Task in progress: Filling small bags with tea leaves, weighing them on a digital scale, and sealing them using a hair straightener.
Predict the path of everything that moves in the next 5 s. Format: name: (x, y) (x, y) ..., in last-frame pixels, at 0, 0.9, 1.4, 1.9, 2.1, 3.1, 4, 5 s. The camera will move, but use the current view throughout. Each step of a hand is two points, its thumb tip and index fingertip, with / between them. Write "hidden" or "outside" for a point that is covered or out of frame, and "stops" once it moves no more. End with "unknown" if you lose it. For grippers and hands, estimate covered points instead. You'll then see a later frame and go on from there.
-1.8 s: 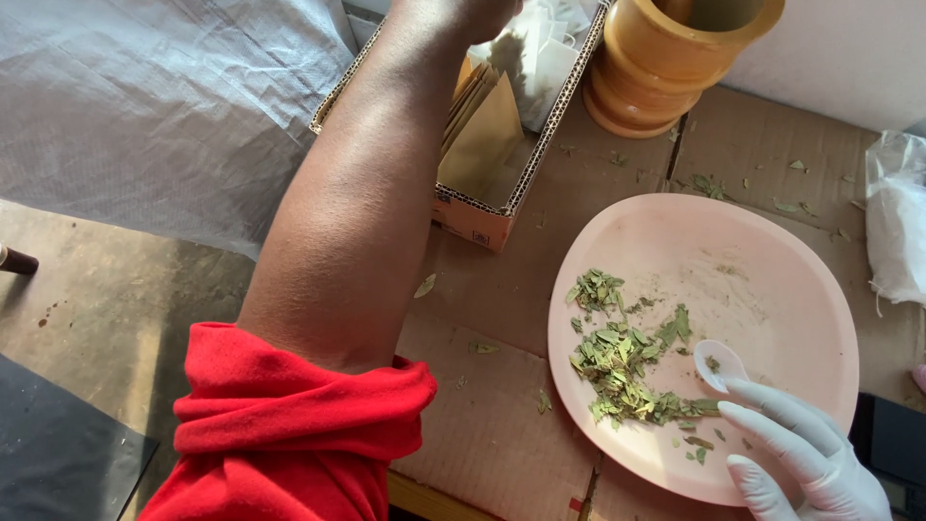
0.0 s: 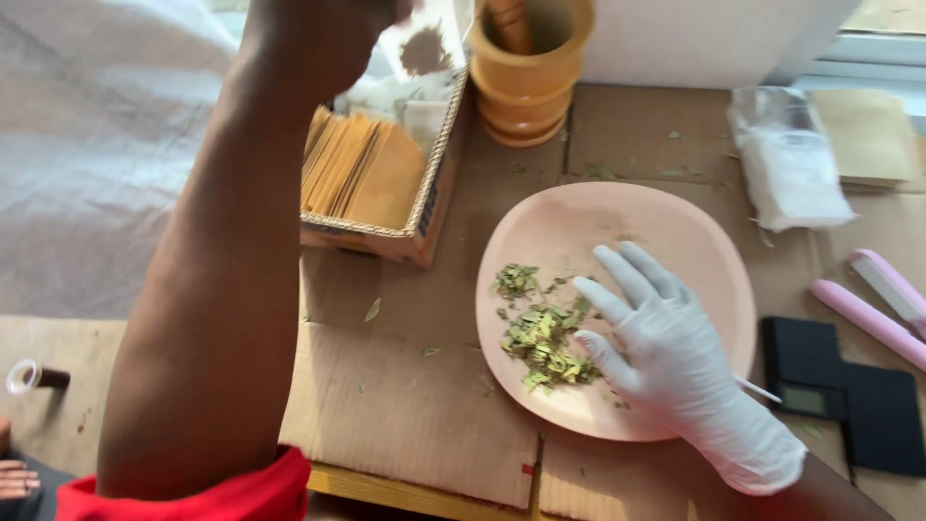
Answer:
small white tea bag: (422, 45) (575, 307) (615, 329) (626, 352) (631, 350) (620, 368) (629, 369) (613, 354)
left hand: (415, 6)/outside (560, 294)/(572, 276) (594, 319)/(588, 277) (599, 341)/(600, 315) (603, 346)/(600, 322) (599, 362)/(608, 340) (599, 355)/(607, 343) (592, 356)/(597, 340)
right hand: (580, 335)/(577, 283) (584, 321)/(591, 265) (632, 317)/(638, 302) (637, 353)/(635, 337) (660, 355)/(662, 341) (644, 366)/(632, 350) (672, 379)/(658, 347) (864, 412)/(821, 376)

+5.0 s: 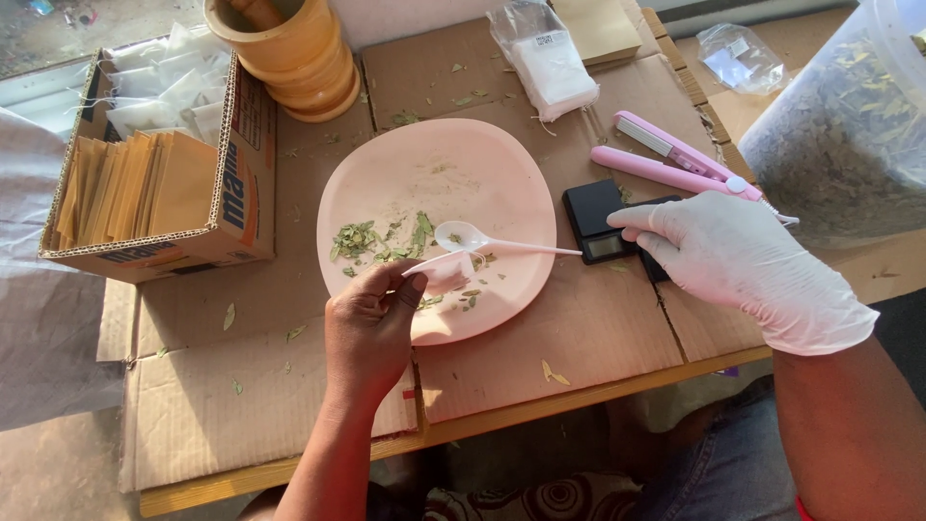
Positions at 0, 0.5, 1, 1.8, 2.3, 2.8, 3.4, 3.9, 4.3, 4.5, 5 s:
small white tea bag: (446, 272) (448, 275) (453, 273) (534, 215) (598, 182) (597, 192) stops
pink hair straightener: (676, 161) (676, 161) (676, 161) (676, 161) (676, 161) (676, 161) (676, 161) (676, 161) (676, 161) (676, 161) (653, 142)
left hand: (421, 279)/(425, 265) (423, 281)/(426, 266) (431, 278)/(433, 267) (436, 286)/(434, 271) (439, 289)/(440, 277) stops
right hand: (638, 232)/(614, 221) (629, 194)/(604, 192) (560, 243)/(537, 217) (552, 194)/(550, 184) (629, 156)/(613, 145) (614, 163)/(588, 165) (647, 136)/(632, 108) (679, 129)/(662, 102) (676, 130)/(660, 106) (668, 139)/(662, 116) (669, 154)/(666, 154)

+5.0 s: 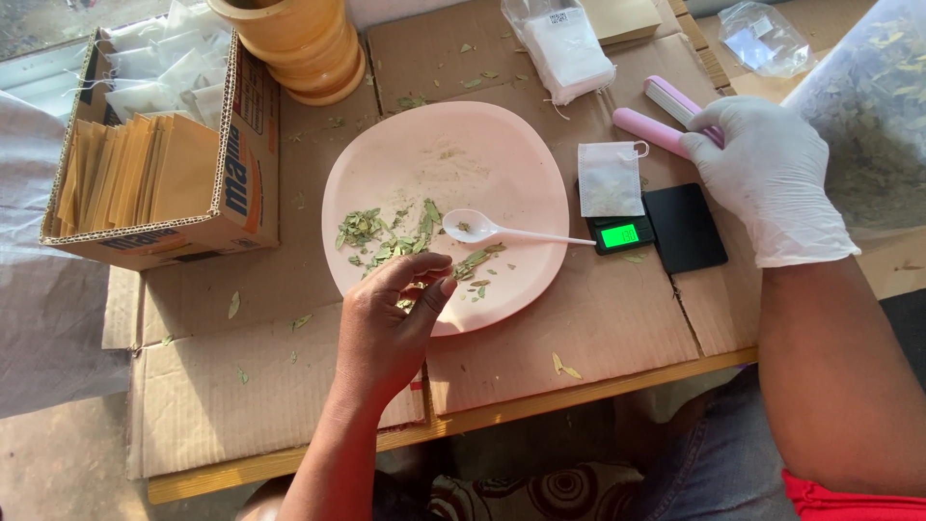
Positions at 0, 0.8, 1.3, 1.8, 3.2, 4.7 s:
small white tea bag: (609, 179) (609, 179) (610, 179) (568, 163) (376, 241) (426, 280)
pink hair straightener: (677, 127) (676, 126) (689, 140) (689, 140) (682, 119) (474, 248)
left hand: (450, 281)/(451, 270) (450, 281)/(452, 270) (448, 281)/(449, 269) (453, 277)/(449, 257) (372, 247)/(376, 239) (425, 266)/(429, 254)
right hand: (690, 140)/(686, 140) (687, 139)/(684, 139) (623, 149)/(615, 130) (609, 151)/(594, 158) (679, 153)/(697, 103) (484, 277)/(463, 221)

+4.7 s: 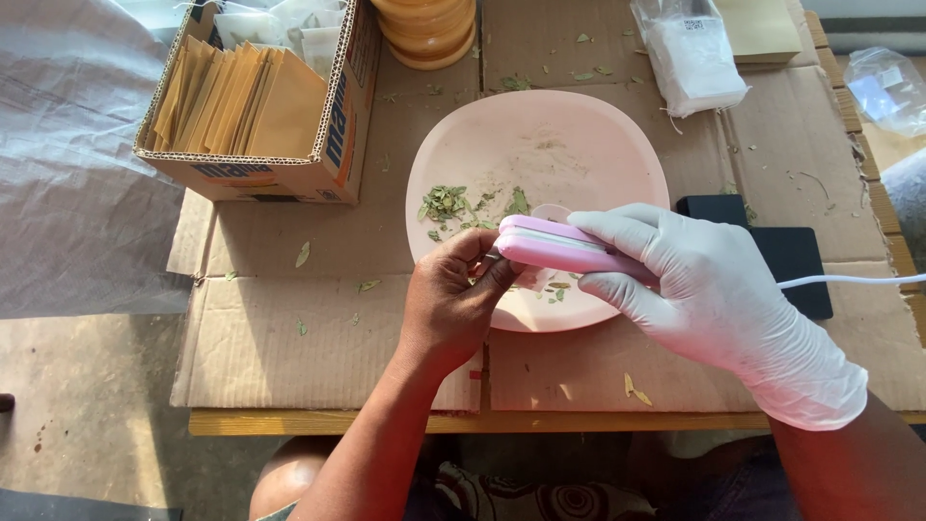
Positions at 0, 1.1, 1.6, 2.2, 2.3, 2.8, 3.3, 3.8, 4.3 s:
small white tea bag: (524, 272) (529, 273) (536, 250) (534, 258) (534, 258) (532, 262) stops
pink hair straightener: (579, 249) (579, 248) (599, 234) (592, 239) (593, 239) (590, 241) stops
left hand: (525, 257)/(525, 245) (526, 260)/(529, 253) (513, 255)/(507, 238) (518, 261)/(515, 243) (518, 261)/(515, 243) (520, 263)/(521, 249) stops
right hand: (586, 282)/(575, 219) (586, 274)/(578, 223) (606, 260)/(598, 208) (600, 266)/(593, 214) (601, 266)/(594, 214) (600, 268)/(590, 218) (598, 270)/(589, 219) stops

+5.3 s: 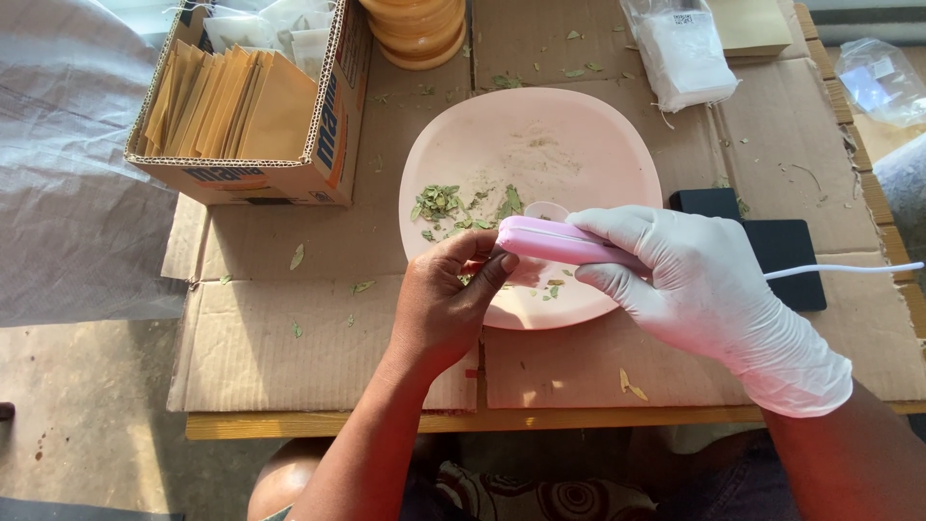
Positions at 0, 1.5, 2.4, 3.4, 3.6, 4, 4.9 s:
small white tea bag: (524, 271) (508, 257) (445, 310) (472, 329) stops
pink hair straightener: (574, 245) (675, 154) (780, 152) (818, 118) (861, 166) stops
small brown paper envelope: (748, 20) (748, 20) (748, 20) (748, 20) (748, 20) (748, 20) outside
left hand: (512, 257)/(519, 248) (490, 258)/(495, 258) (432, 311)/(418, 328) (461, 279)/(454, 261) (465, 269)/(461, 249) (488, 256)/(485, 238) (537, 232)/(533, 203)
right hand: (584, 270)/(573, 218) (644, 185)/(637, 115) (768, 175)/(808, 154) (760, 127)/(778, 128) (767, 95)/(775, 58) (730, 62)/(730, 61) (763, 28)/(750, 27)

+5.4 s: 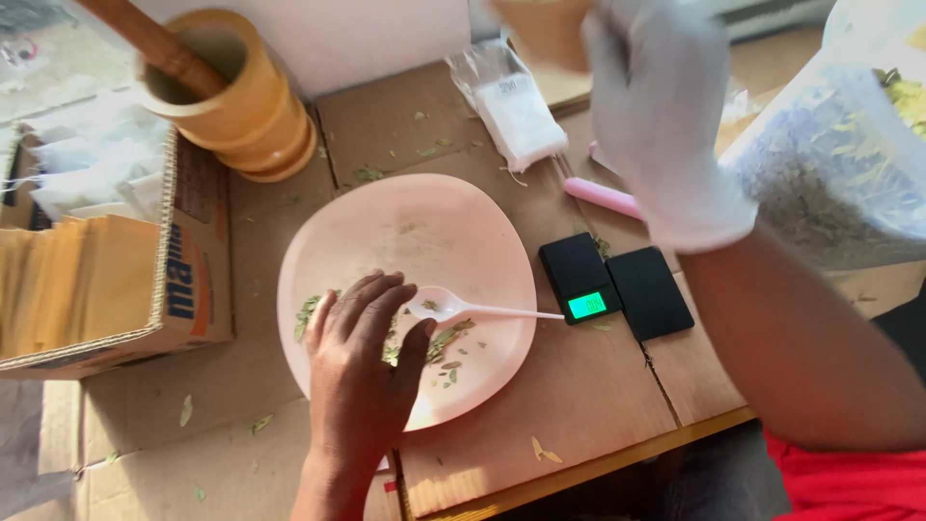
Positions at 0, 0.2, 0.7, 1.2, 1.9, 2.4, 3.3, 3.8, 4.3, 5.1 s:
small brown paper envelope: (544, 32) (455, 178) (403, 343) (433, 352) (415, 345) (423, 353) (418, 369) (416, 377) stops
left hand: (423, 323)/(414, 292) (413, 326)/(393, 284) (413, 351)/(387, 316) (408, 348)/(404, 338) (396, 342)/(383, 320) (419, 356)/(403, 329) (421, 348)/(409, 339) (414, 348)/(405, 341) stops
right hand: (605, 26)/(613, 57) (522, 168)/(493, 144) (436, 328)/(417, 315) (470, 335)/(456, 318) (452, 321)/(444, 288) (449, 322)/(445, 293) (440, 339)/(426, 323) (445, 342)/(422, 329) stops

